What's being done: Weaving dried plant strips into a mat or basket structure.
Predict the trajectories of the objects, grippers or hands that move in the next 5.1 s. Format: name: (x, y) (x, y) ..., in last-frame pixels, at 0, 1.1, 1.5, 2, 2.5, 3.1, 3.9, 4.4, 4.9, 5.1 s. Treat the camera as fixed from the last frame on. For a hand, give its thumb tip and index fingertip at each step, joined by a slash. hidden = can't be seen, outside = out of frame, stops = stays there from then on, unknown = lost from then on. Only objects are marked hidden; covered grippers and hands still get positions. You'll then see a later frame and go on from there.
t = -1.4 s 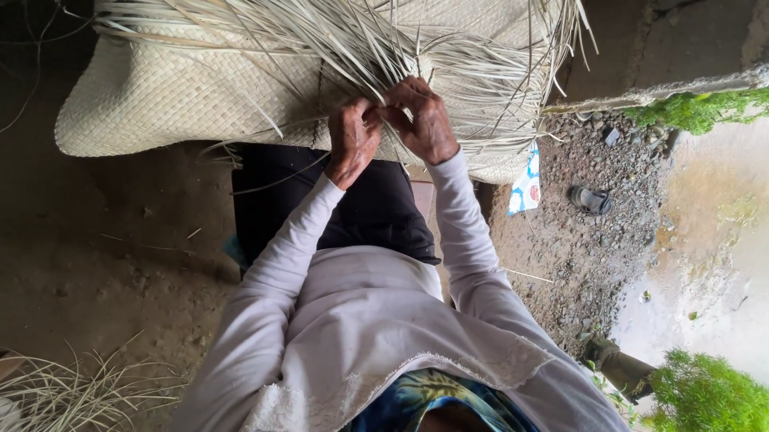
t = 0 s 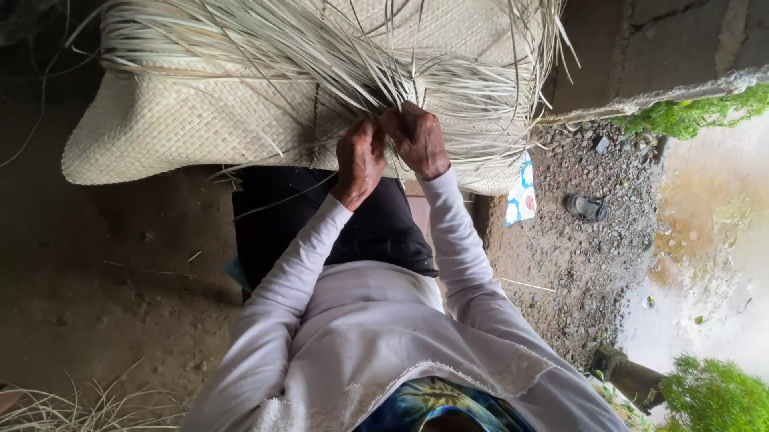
bunch of pale dried plant strips: (367, 82) (372, 86) (375, 90) (378, 88) (376, 79) (381, 84) (384, 81) (378, 77) (382, 84) (387, 83)
left hand: (384, 129)/(382, 133) (381, 125)/(380, 132) (381, 128)/(379, 134) (386, 127)/(386, 129) (389, 123)/(388, 120) (391, 122)/(385, 131) (395, 124)/(385, 129) (394, 122)/(394, 116) (388, 123)/(385, 127) (402, 120)/(397, 126)
right hand: (384, 123)/(394, 133) (393, 139)/(400, 133) (394, 143)/(410, 142) (397, 136)/(402, 135) (395, 109)/(395, 95) (403, 141)/(417, 144) (404, 136)/(419, 147) (405, 110)/(415, 110) (397, 145)/(409, 141) (406, 142)/(417, 136)

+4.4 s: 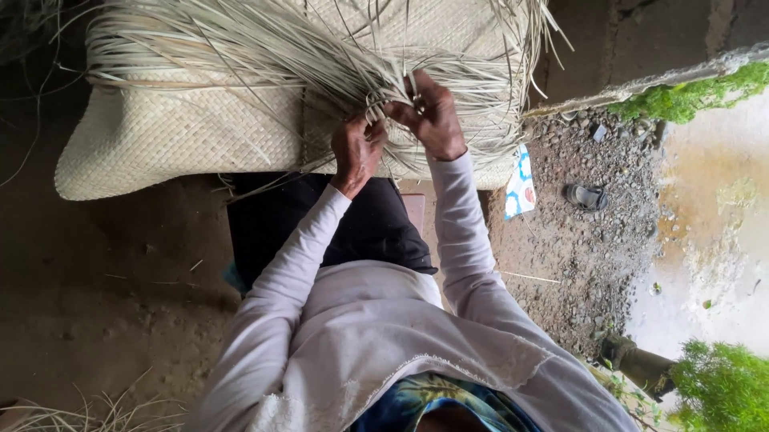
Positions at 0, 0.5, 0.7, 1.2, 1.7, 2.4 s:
right hand: (388, 110)/(398, 110) (383, 146)/(395, 141) (390, 143)/(402, 135) (398, 135)/(417, 152) (388, 122)/(395, 125) (386, 140)/(396, 130)

